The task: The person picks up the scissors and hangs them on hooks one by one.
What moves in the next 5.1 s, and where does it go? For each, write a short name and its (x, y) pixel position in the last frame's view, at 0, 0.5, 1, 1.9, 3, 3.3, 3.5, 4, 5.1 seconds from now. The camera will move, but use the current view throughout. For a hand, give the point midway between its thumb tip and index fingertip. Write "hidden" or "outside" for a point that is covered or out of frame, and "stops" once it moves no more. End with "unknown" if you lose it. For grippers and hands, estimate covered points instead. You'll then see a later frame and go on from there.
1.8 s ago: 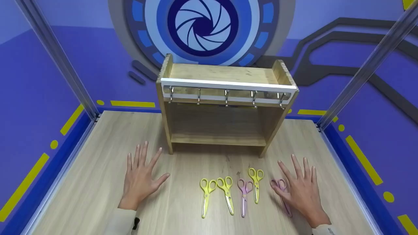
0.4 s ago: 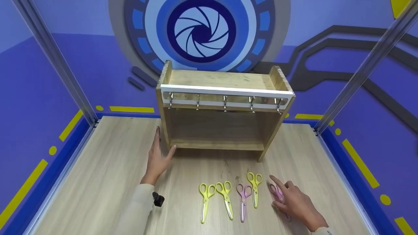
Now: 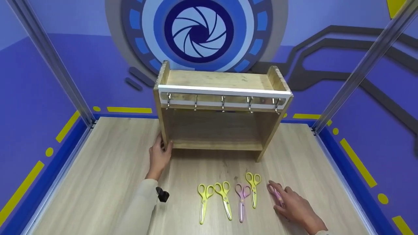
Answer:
pink scissors: (279, 198) (281, 198) (281, 195) (281, 194) (287, 163) (287, 147) (288, 138) (283, 128) (275, 126)
right hand: (273, 197) (276, 194) (285, 199) (286, 202) (290, 169) (291, 153) (291, 144) (286, 133) (276, 133)

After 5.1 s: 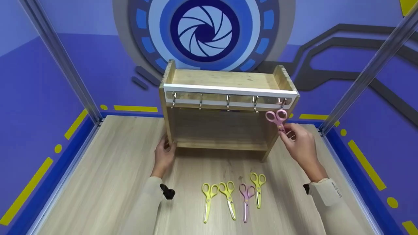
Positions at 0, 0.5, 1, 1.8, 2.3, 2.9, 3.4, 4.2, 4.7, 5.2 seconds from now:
yellow scissors: (259, 189) (259, 189) (259, 189) (259, 189) (259, 189) (259, 189) (258, 190) (265, 193) (271, 193) (272, 191)
right hand: (282, 133) (277, 134) (276, 135) (276, 142) (268, 167) (259, 187) (258, 192) (270, 198) (277, 198) (278, 197)

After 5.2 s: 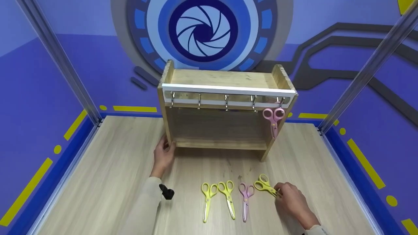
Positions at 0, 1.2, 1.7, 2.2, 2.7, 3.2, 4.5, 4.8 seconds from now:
yellow scissors: (271, 190) (273, 177) (274, 147) (268, 128) (256, 124) (255, 125) (249, 123) (249, 123)
right hand: (277, 196) (280, 183) (282, 154) (274, 134) (262, 132) (261, 133) (253, 132) (252, 132)

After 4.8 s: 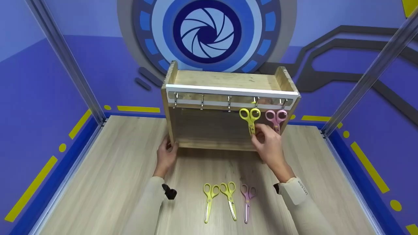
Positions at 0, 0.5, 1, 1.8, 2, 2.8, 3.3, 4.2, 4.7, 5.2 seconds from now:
pink scissors: (248, 202) (248, 202) (248, 202) (248, 202) (248, 202) (249, 202) (256, 198) (259, 195) (259, 195) (262, 185)
right hand: (255, 134) (255, 134) (258, 142) (249, 193) (247, 200) (248, 204) (259, 199) (265, 201) (266, 200) (268, 190)

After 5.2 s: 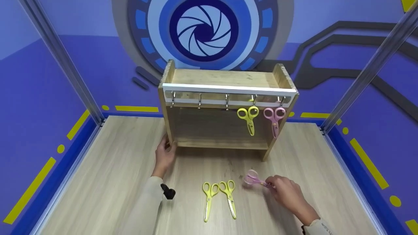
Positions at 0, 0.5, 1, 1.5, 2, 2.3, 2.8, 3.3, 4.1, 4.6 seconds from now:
pink scissors: (261, 183) (264, 155) (251, 136) (238, 127) (234, 126) (233, 125) (230, 124) (228, 123) (225, 122) (225, 123)
right hand: (268, 188) (270, 160) (257, 142) (245, 132) (241, 132) (240, 132) (236, 132) (233, 132) (229, 133) (228, 134)

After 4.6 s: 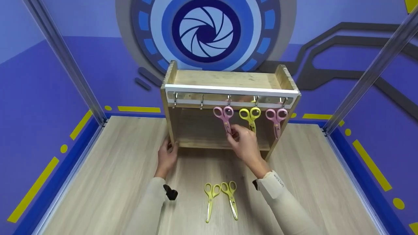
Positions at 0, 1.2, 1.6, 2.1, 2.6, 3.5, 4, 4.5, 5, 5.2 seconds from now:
yellow scissors: (231, 198) (231, 198) (231, 198) (232, 198) (232, 199) (237, 195) (239, 191) (239, 191) (240, 189) (241, 182)
right hand: (230, 135) (229, 187) (228, 197) (229, 202) (230, 203) (242, 201) (245, 197) (246, 197) (247, 195) (251, 188)

